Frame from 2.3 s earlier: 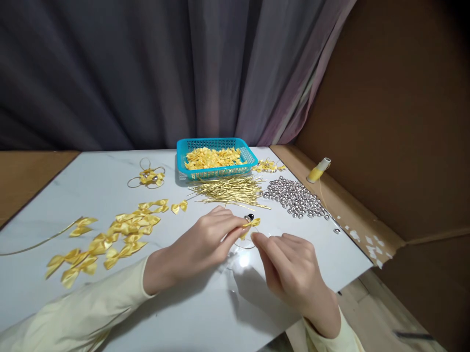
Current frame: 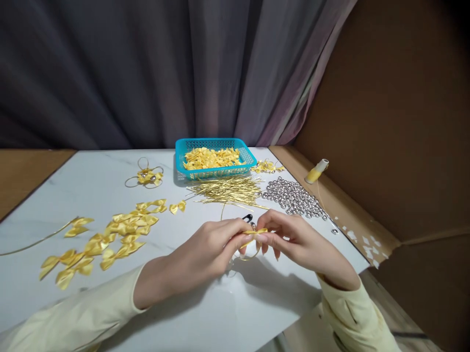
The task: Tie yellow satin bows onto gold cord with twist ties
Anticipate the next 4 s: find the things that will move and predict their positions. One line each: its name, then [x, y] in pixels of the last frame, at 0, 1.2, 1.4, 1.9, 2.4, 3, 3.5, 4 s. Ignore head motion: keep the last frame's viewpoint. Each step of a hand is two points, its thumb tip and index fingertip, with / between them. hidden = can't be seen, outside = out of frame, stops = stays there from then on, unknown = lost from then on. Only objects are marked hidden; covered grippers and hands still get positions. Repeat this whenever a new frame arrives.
yellow satin bow with gold cord loop: [254, 233] [242, 232] [241, 229] [243, 226] [245, 222] [246, 223] [245, 222] [250, 220]
left hand: [247, 236]/[254, 245] [243, 228]/[242, 239] [240, 225]/[240, 237] [247, 223]/[242, 239] [252, 220]/[249, 234] [254, 221]/[251, 237] [254, 220]/[249, 234] [252, 217]/[250, 234]
right hand: [258, 237]/[257, 239] [254, 232]/[264, 240] [251, 230]/[262, 236] [255, 227]/[266, 235] [264, 226]/[269, 232] [266, 228]/[263, 236] [269, 232]/[267, 236] [267, 216]/[262, 220]

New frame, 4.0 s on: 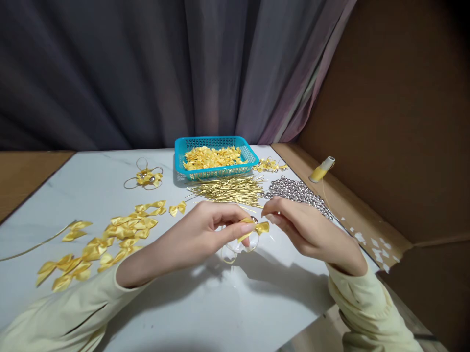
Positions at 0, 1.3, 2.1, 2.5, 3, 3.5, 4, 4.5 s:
yellow satin bow with gold cord loop: [253, 228] [245, 209] [249, 209] [244, 206] [244, 216] [248, 230] [258, 232] [261, 230]
left hand: [255, 225]/[253, 243] [243, 206]/[242, 222] [241, 212]/[245, 224] [238, 207]/[239, 214] [239, 212]/[239, 225] [247, 226]/[251, 227] [255, 227]/[249, 230] [255, 231]/[258, 237]
right hand: [272, 222]/[266, 227] [259, 221]/[260, 220] [245, 227]/[243, 235] [288, 227]/[287, 233] [381, 238]/[382, 243] [276, 253]/[271, 259] [258, 255]/[256, 248] [259, 254]/[253, 249]

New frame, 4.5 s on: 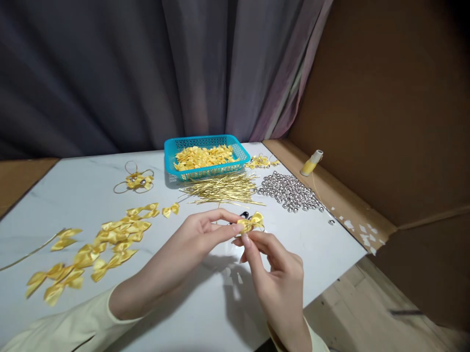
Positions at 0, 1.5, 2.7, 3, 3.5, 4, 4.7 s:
yellow satin bow with gold cord loop: [250, 224] [254, 226] [250, 222] [249, 225] [247, 225] [236, 208] [231, 197]
left hand: [243, 225]/[246, 231] [252, 233]/[249, 233] [243, 229]/[249, 229] [239, 231]/[247, 231] [239, 232]/[248, 230] [226, 216]/[238, 213] [219, 204]/[224, 200]
right hand: [248, 247]/[242, 242] [247, 246]/[243, 250] [257, 237]/[254, 238] [264, 237]/[260, 244] [260, 240]/[258, 247] [233, 188]/[242, 200] [238, 186]/[242, 197]

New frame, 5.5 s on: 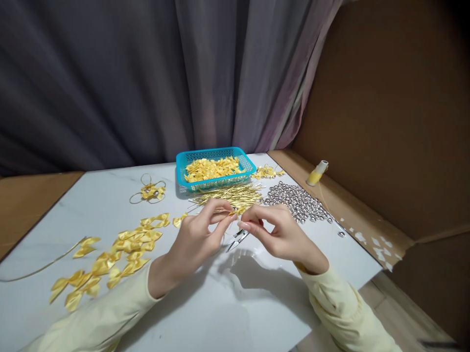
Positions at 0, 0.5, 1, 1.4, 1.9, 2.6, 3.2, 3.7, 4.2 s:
left hand: [231, 217]/[231, 211] [235, 215]/[232, 206] [236, 216]/[233, 207] [236, 217]/[233, 208] [235, 220]/[237, 213] [240, 227]/[250, 214] [235, 219]/[238, 208] [236, 219]/[236, 211] [239, 216]/[240, 213]
right hand: [243, 225]/[245, 234] [234, 230]/[243, 232] [235, 227]/[244, 244] [237, 223]/[247, 239] [250, 223]/[249, 232] [251, 212]/[252, 219] [250, 225]/[252, 235] [246, 235]/[247, 246] [242, 230]/[246, 241]

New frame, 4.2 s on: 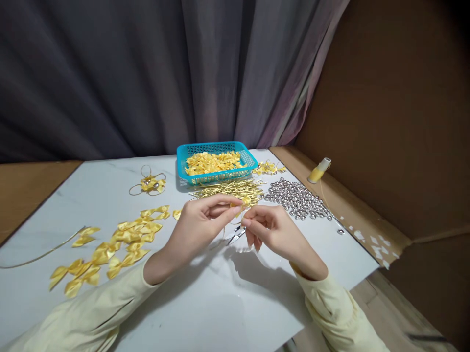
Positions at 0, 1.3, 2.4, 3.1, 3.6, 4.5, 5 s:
yellow satin bow with gold cord loop: [242, 206] [240, 210] [237, 216] [239, 213] [241, 208] [244, 205] [245, 203]
left hand: [241, 209]/[242, 207] [241, 215]/[226, 211] [243, 219]/[232, 209] [241, 215]/[231, 210] [242, 211]/[236, 204] [243, 210]/[246, 203] [243, 210]/[246, 206]
right hand: [243, 223]/[247, 234] [261, 210]/[258, 208] [245, 215]/[248, 223] [245, 209]/[250, 217] [249, 212]/[255, 218] [247, 224]/[255, 235] [248, 220]/[254, 232]

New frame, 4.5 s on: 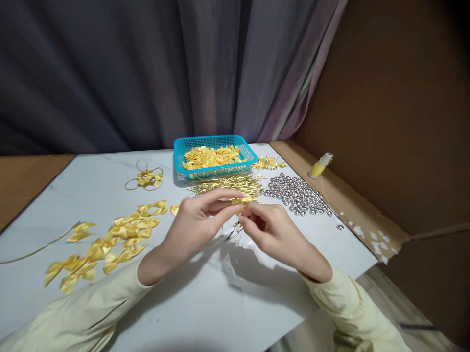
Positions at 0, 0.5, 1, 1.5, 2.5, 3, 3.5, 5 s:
yellow satin bow with gold cord loop: [242, 201] [243, 199] [242, 199] [241, 199] [241, 200] [241, 200] [234, 195] [225, 191]
left hand: [241, 207]/[245, 199] [241, 206]/[244, 202] [241, 206]/[244, 202] [242, 207]/[244, 202] [243, 205]/[241, 199] [236, 198]/[239, 196] [232, 196]/[231, 192] [218, 190]/[227, 189]
right hand: [245, 220]/[253, 232] [246, 217]/[252, 229] [246, 217]/[247, 229] [245, 218]/[248, 229] [249, 208]/[258, 213] [240, 213]/[244, 221] [235, 207]/[236, 211] [242, 205]/[245, 188]

